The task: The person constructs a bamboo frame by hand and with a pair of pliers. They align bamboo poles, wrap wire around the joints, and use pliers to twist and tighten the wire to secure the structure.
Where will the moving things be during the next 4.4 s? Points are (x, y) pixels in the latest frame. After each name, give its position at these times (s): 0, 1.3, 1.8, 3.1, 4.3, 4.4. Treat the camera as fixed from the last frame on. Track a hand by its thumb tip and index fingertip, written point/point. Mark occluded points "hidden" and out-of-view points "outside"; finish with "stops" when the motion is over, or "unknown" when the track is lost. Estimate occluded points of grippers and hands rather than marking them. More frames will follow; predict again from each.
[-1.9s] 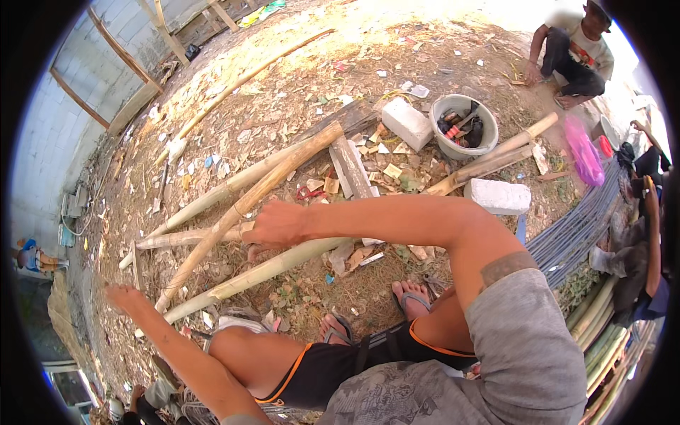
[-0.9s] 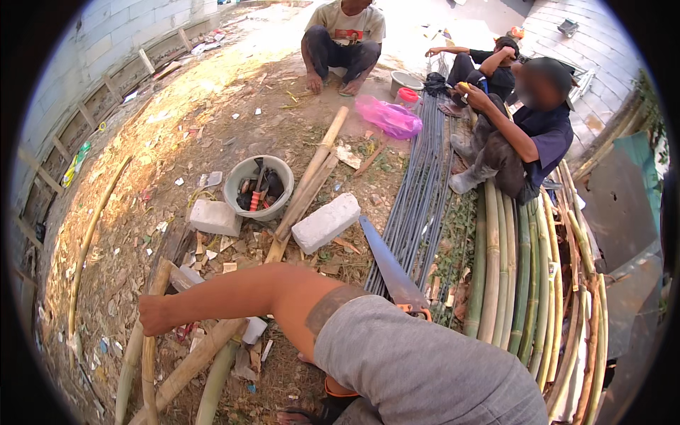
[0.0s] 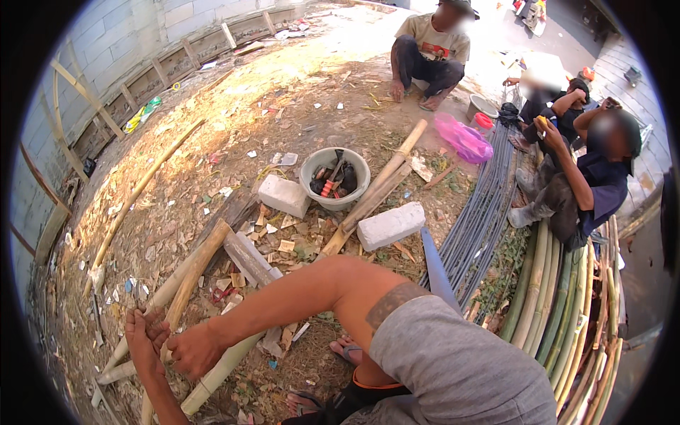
length of dark tie wire: (159, 335) (138, 327) (136, 339) (130, 357) (146, 414) (155, 393)
left hand: (136, 310)/(142, 307) (108, 303)/(115, 300) (105, 332)/(109, 327) (85, 351)/(86, 342) unknown
right hand: (200, 369)/(198, 365) (152, 338)/(160, 343) (152, 349)/(153, 348) (137, 360)/(149, 368) (210, 399)/(238, 392) (212, 389)/(228, 386)

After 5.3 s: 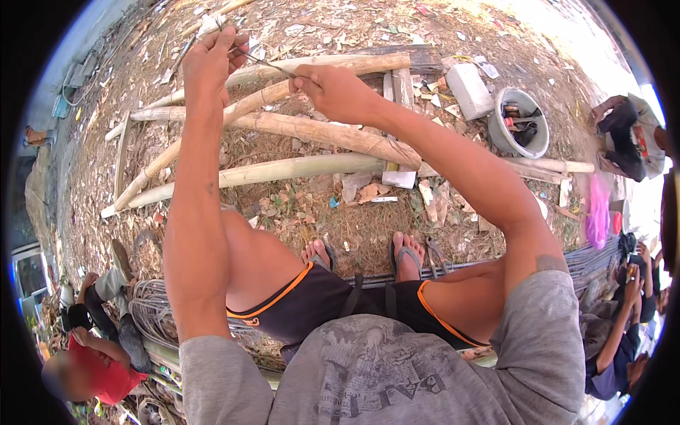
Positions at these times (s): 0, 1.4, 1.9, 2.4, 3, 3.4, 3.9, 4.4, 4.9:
length of dark tie wire: (272, 66) (429, 173) (413, 169) (388, 176) (398, 166) (398, 167) (394, 167) (399, 167) (404, 164)
left hand: (225, 27)/(234, 31) (347, 142)/(343, 172) (355, 134)/(349, 151) (346, 132)/(345, 156) (354, 140)/(348, 160) (338, 131)/(320, 131) (373, 134)/(353, 133) (380, 130)/(369, 132) (388, 132)/(378, 137)
right hand: (300, 83)/(297, 89) (438, 191)/(434, 183) (420, 183)/(419, 180) (396, 194)/(398, 188) (404, 180)/(400, 179) (405, 187)/(404, 184) (407, 186)/(406, 182) (409, 187)/(406, 186) (415, 182)/(412, 186)

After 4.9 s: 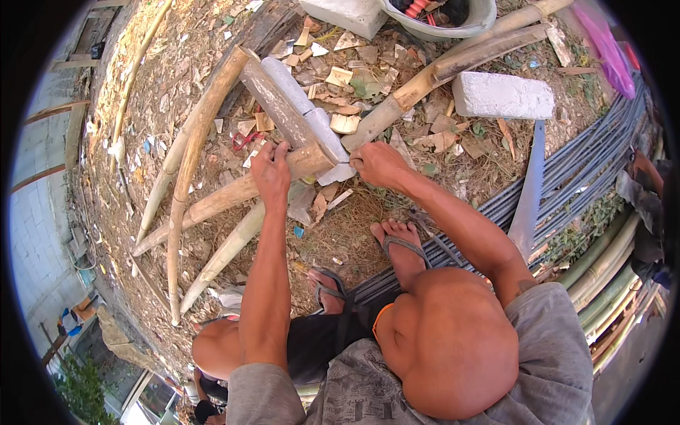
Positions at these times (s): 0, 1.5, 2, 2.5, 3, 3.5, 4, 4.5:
length of dark tie wire: (329, 156) (329, 155) (327, 149) (319, 145) (325, 150) (325, 144) (317, 147) (321, 150)
left hand: (283, 143)/(280, 155) (290, 143)/(287, 142) (309, 150)/(307, 145) (314, 149)/(310, 145) (311, 148)/(307, 147) (307, 149)/(301, 143) (315, 150)/(310, 144) (315, 151)/(313, 143)
right hand: (356, 164)/(359, 167) (360, 164)/(358, 164) (370, 149)/(372, 148) (356, 152)/(361, 150) (362, 158)/(361, 156) (341, 149)/(344, 153) (327, 155)/(330, 159) (324, 155)/(330, 161)

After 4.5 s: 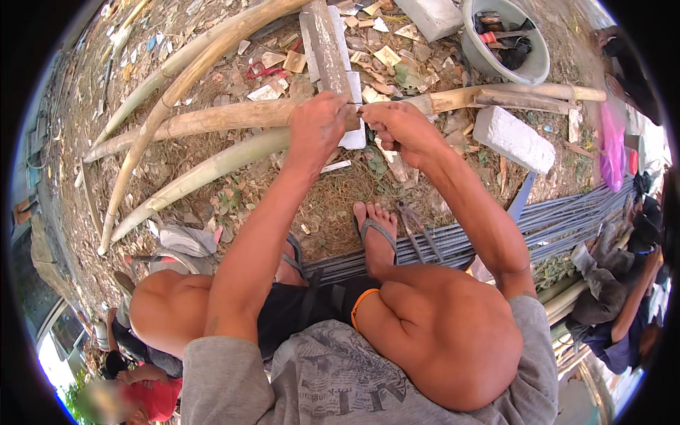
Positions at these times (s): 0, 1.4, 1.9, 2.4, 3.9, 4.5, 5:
length of dark tie wire: (356, 107) (361, 121) (349, 106) (360, 110) (345, 106) (334, 103) (350, 89)
left hand: (347, 107)/(347, 99) (338, 114)/(352, 97) (344, 124)/(349, 103) (347, 109)/(345, 101) (354, 112)/(348, 102) (350, 105)/(345, 98) (349, 100)/(343, 99)
right hand: (362, 113)/(363, 120) (374, 153)/(371, 148) (357, 105)/(356, 102) (380, 109)/(382, 107) (350, 91)/(351, 87) (340, 112)/(334, 104) (412, 269)/(419, 253)

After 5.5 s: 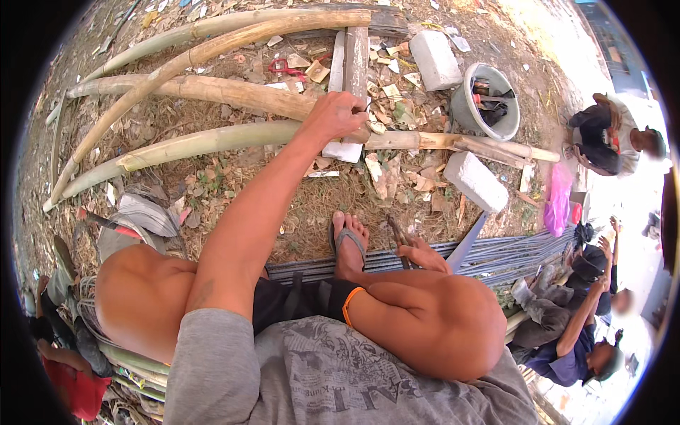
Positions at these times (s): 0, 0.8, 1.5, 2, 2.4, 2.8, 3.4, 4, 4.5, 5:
length of dark tie wire: (364, 109) (373, 98) (363, 90) (363, 93) (362, 95) (366, 95) (370, 97) (371, 107) (377, 114) (371, 113)
rusty metal pliers: (401, 240) (408, 235) (407, 216) (431, 206) (426, 208) (425, 218) (417, 220) (413, 208) (406, 214) (421, 201)
short piece of tie wire: hidden hidden hidden hidden hidden (452, 220) (498, 191) (488, 187) stops
right hand: (398, 314)/(392, 306) (404, 253)/(402, 230) (410, 224)/(402, 214) (442, 211)/(446, 208) (418, 203)/(418, 206) (459, 211)/(450, 213) (491, 195)/(485, 194) (417, 213)/(430, 203) (402, 230)/(417, 210) (419, 213)/(414, 204)

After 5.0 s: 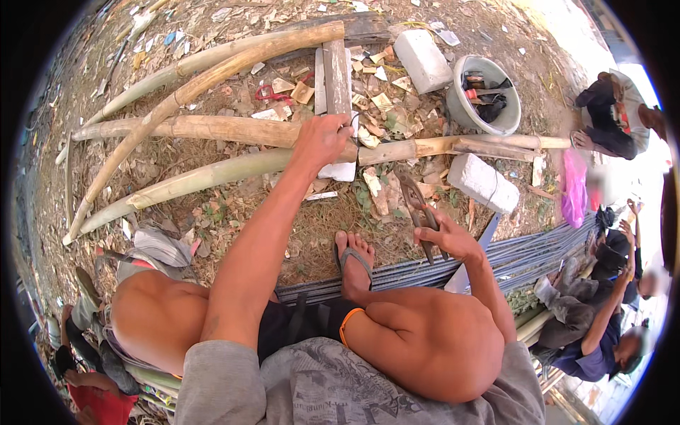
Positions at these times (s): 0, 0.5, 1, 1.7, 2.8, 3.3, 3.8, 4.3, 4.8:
rusty metal pliers: (420, 214) (406, 119) (397, 112) (386, 127) (390, 118) (397, 156) (383, 155) stops
left hand: (351, 131)/(346, 126) (354, 130)/(349, 125) (354, 130)/(355, 127) (354, 130)/(358, 127) (348, 152)/(349, 129) (348, 156)/(350, 132) (334, 153)/(336, 128) stops
right hand: (417, 227)/(413, 217) (445, 133)/(410, 110) (430, 122)/(397, 105) (417, 119)/(395, 112) (389, 124)/(420, 123) (398, 181)/(419, 184) (375, 183)/(394, 182) (384, 184)/(398, 180) (387, 183)/(396, 179)

